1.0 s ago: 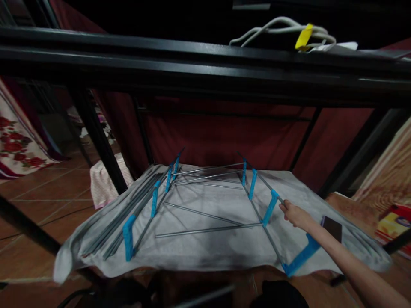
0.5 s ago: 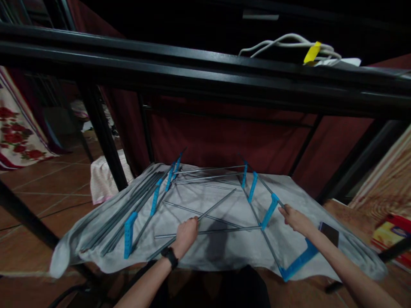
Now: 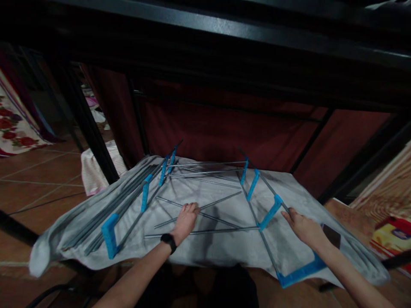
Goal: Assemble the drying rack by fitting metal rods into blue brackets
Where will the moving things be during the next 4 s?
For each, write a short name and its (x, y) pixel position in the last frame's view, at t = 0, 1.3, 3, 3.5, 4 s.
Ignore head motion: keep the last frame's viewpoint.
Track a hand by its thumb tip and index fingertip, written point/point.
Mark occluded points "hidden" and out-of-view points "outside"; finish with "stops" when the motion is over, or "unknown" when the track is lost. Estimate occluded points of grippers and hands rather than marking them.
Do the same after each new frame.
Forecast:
rack side frame with blue brackets: (145, 195) (139, 202) hidden (140, 194) (140, 194)
thin grey metal rod: (198, 210) (204, 210) (204, 210) (205, 208) (204, 217)
thin grey metal rod: (202, 214) (202, 214) (202, 214) (202, 214) (178, 227)
left hand: (193, 214)/(200, 208) (140, 176)/(141, 175) unknown
right hand: (284, 215)/(288, 217) (288, 212)/(289, 212) (281, 206)/(284, 196) (282, 204)/(287, 195) (287, 202)/(291, 195)

